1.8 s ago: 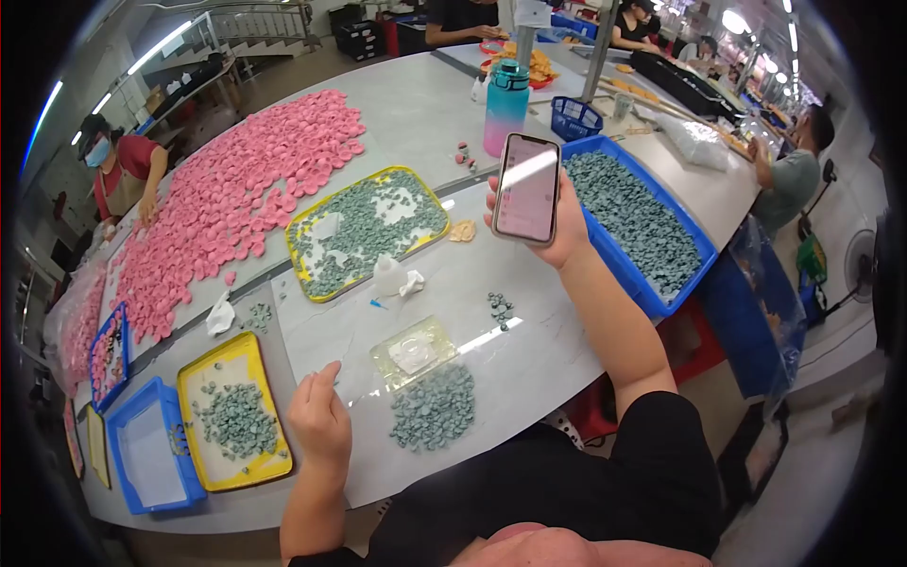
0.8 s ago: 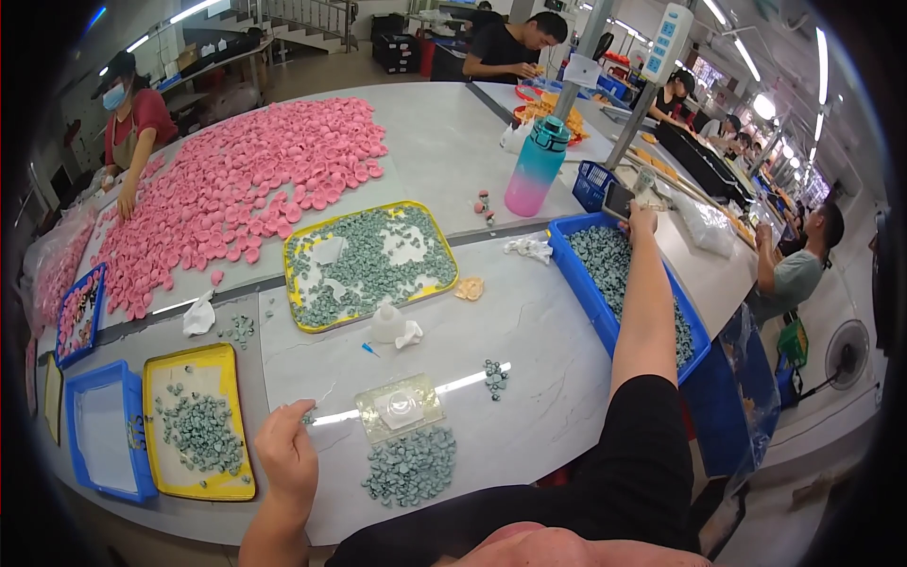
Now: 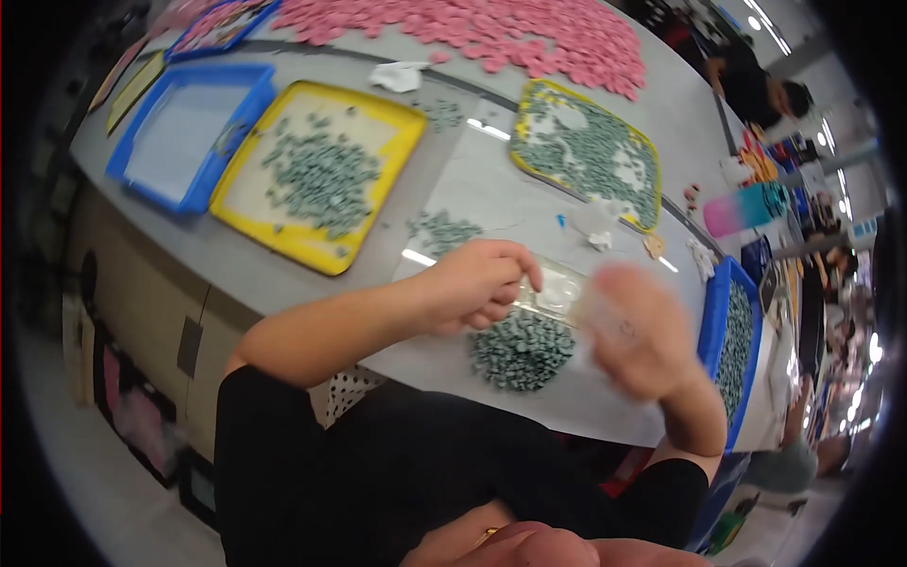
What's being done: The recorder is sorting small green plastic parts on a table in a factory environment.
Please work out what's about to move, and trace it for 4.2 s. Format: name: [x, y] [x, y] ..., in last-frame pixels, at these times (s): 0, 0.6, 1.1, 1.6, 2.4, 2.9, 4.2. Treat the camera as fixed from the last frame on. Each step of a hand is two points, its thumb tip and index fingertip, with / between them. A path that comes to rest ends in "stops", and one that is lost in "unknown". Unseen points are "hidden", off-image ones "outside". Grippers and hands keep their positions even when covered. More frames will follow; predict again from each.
handful of small green plastic parts: hidden hidden hidden hidden [490, 295] [507, 287] [504, 288]
left hand: [519, 281]/[536, 284] [506, 358]/[526, 370] [472, 364]/[487, 374] [463, 360]/[476, 364] [510, 264]/[517, 276] [523, 266]/[531, 273] [530, 287]/[529, 299]
right hand: [598, 333]/[582, 312] [435, 432]/[400, 414] [350, 424]/[345, 411] [342, 428]/[340, 413] [631, 314]/[629, 307] [631, 311]/[631, 302] [581, 314]/[578, 294]

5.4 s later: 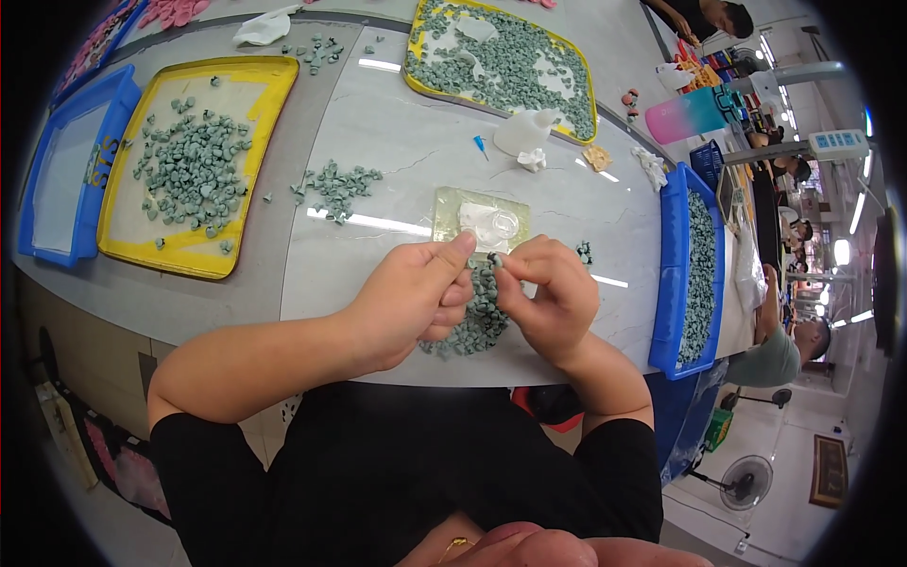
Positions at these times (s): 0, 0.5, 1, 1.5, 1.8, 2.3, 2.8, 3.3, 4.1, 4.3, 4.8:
handful of small green plastic parts: hidden hidden hidden [445, 273] [432, 252] [432, 274] hidden hidden hidden hidden hidden
small green plastic part: [495, 259] [474, 273] [473, 274] hidden hidden hidden hidden hidden hidden hidden hidden
small green plastic part: hidden hidden hidden hidden hidden hidden [475, 284] [471, 273] [520, 229] [513, 228] [503, 246]
left hand: [469, 231]/[455, 281] [467, 241]/[454, 286] [468, 249]/[449, 287] [456, 243]/[472, 267] [439, 226]/[458, 220] [456, 238]/[481, 229] [467, 269]/[481, 291] [454, 283]/[467, 290] [479, 255]/[482, 248] [473, 251]/[471, 255] [475, 242]/[469, 271]
right hand: [497, 270]/[507, 263] [475, 286]/[485, 276] [481, 282]/[484, 266] [581, 248]/[582, 230] [582, 250]/[581, 239] [585, 257]/[583, 245] [486, 291]/[491, 276] [484, 289]/[480, 277] [537, 250]/[534, 229] [533, 252]/[525, 228] [513, 255]/[508, 258]

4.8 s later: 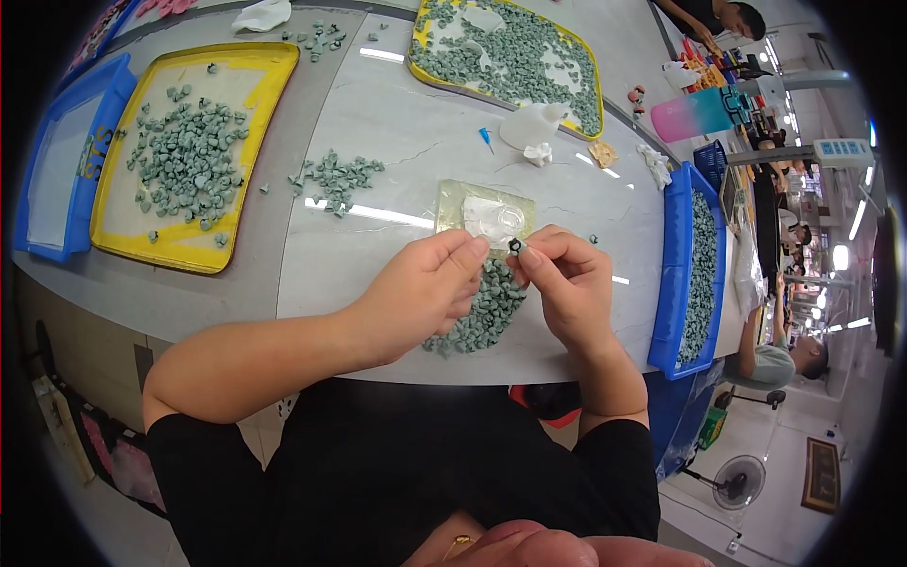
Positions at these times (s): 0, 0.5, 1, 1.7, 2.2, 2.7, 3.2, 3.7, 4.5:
small green plastic part: [514, 247] [498, 263] [486, 269] hidden hidden hidden hidden hidden hidden
small green plastic part: hidden hidden hidden hidden hidden [500, 264] [524, 225] [515, 224] [545, 230]
left hand: [487, 243]/[479, 273] [487, 241]/[463, 283] [476, 256]/[469, 289] [472, 248]/[459, 277] [472, 245]/[486, 258] [485, 254]/[499, 273] [466, 245]/[485, 236] [451, 237]/[473, 228] [485, 250]/[496, 248]
right hand: [524, 256]/[519, 259] [505, 279]/[512, 262] [491, 293]/[495, 278] [522, 265]/[527, 240] [593, 237]/[595, 224] [511, 273]/[512, 254] [537, 245]/[535, 227] [527, 242]/[526, 229] [555, 239]/[550, 236]

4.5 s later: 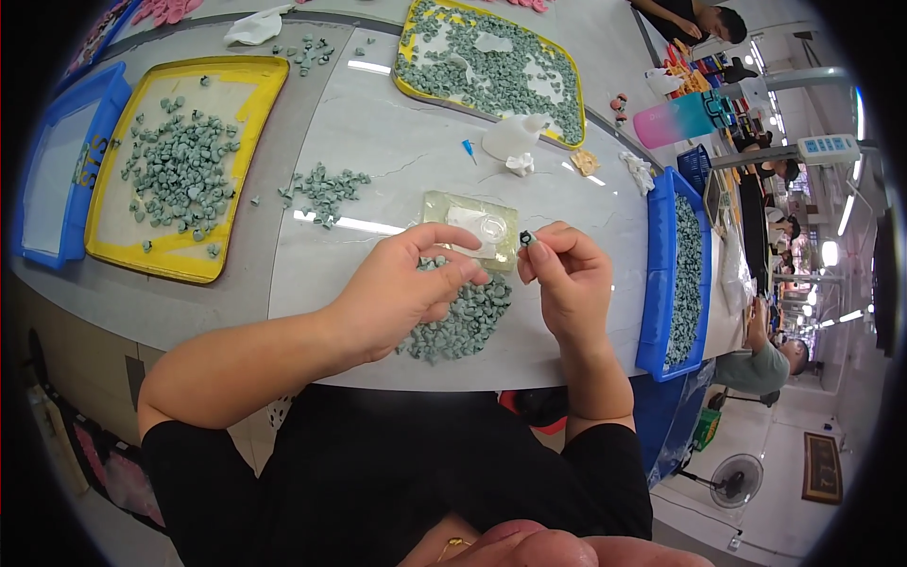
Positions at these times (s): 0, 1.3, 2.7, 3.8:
small green plastic part: [526, 238] [459, 274] hidden hidden
left hand: [470, 259]/[480, 257] [451, 252]/[437, 297] [462, 279]/[475, 296] [466, 255]/[474, 265]
right hand: [535, 246]/[531, 244] [464, 293]/[468, 278] [500, 274]/[492, 249] [490, 275]/[492, 255]

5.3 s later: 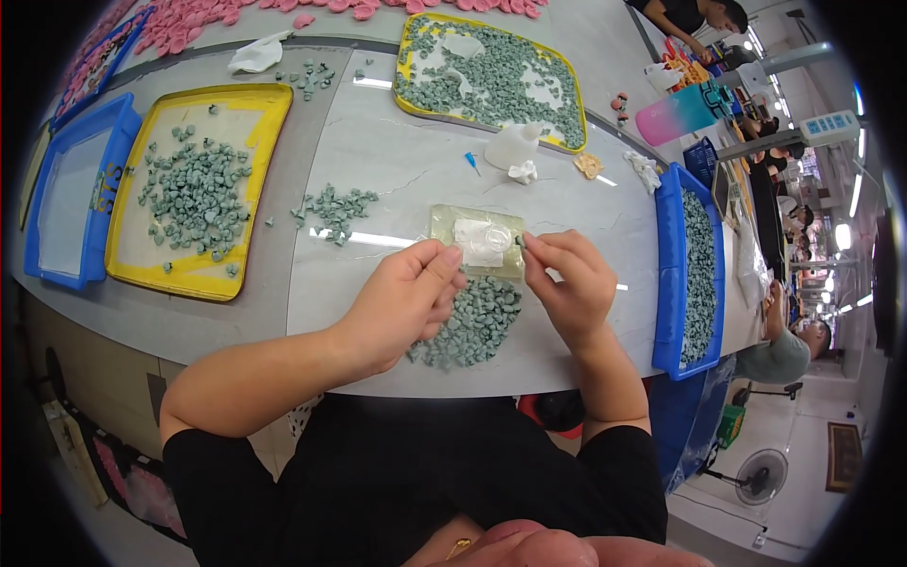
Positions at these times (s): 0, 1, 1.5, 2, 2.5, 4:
small green plastic part: [520, 241] [474, 285] [457, 288] hidden hidden hidden
left hand: [461, 255]/[459, 281] [466, 263]/[443, 302] [446, 265]/[433, 313] [459, 274]/[440, 324] [446, 255]/[458, 262] [455, 270]/[467, 263]
right hand: [527, 257]/[527, 239] [485, 303]/[484, 289] [461, 306]/[461, 288] [501, 287]/[501, 264] [565, 279]/[565, 259] [512, 263]/[505, 245]

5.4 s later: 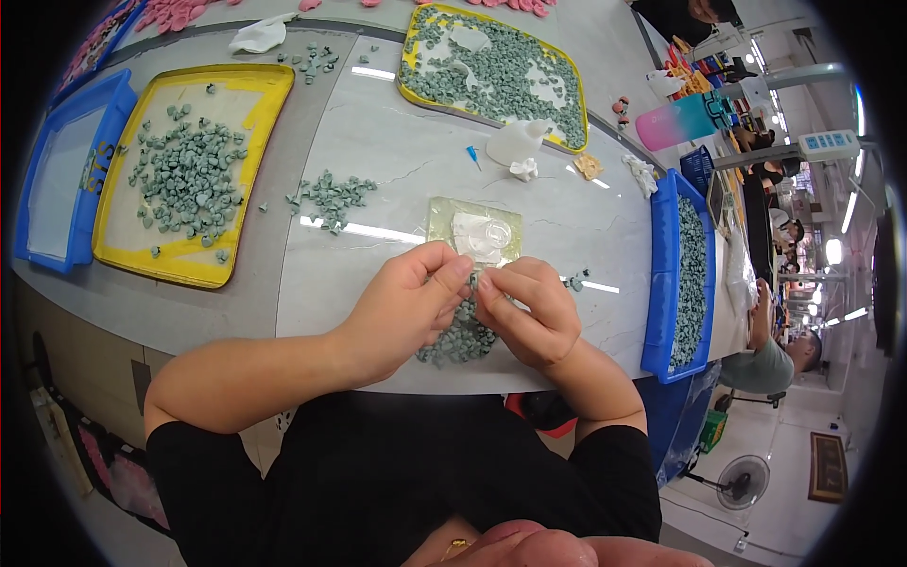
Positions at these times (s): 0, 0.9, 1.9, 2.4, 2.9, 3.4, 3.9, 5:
small green plastic part: hidden hidden hidden [509, 239] [496, 234] [517, 238] [492, 267] hidden
left hand: [467, 260]/[462, 284] [479, 278]/[460, 294] [479, 277]/[483, 284] [470, 280]/[481, 266] [457, 266]/[460, 264] [455, 252]/[450, 273] [472, 253]/[457, 291] [442, 256]/[440, 282]
right hand: [484, 294]/[485, 284] [572, 281]/[569, 266] [500, 284]/[487, 264] [516, 258]/[520, 240] [511, 258]/[509, 240] [524, 243]/[518, 236] [499, 284]/[507, 268] [518, 256]/[509, 235]

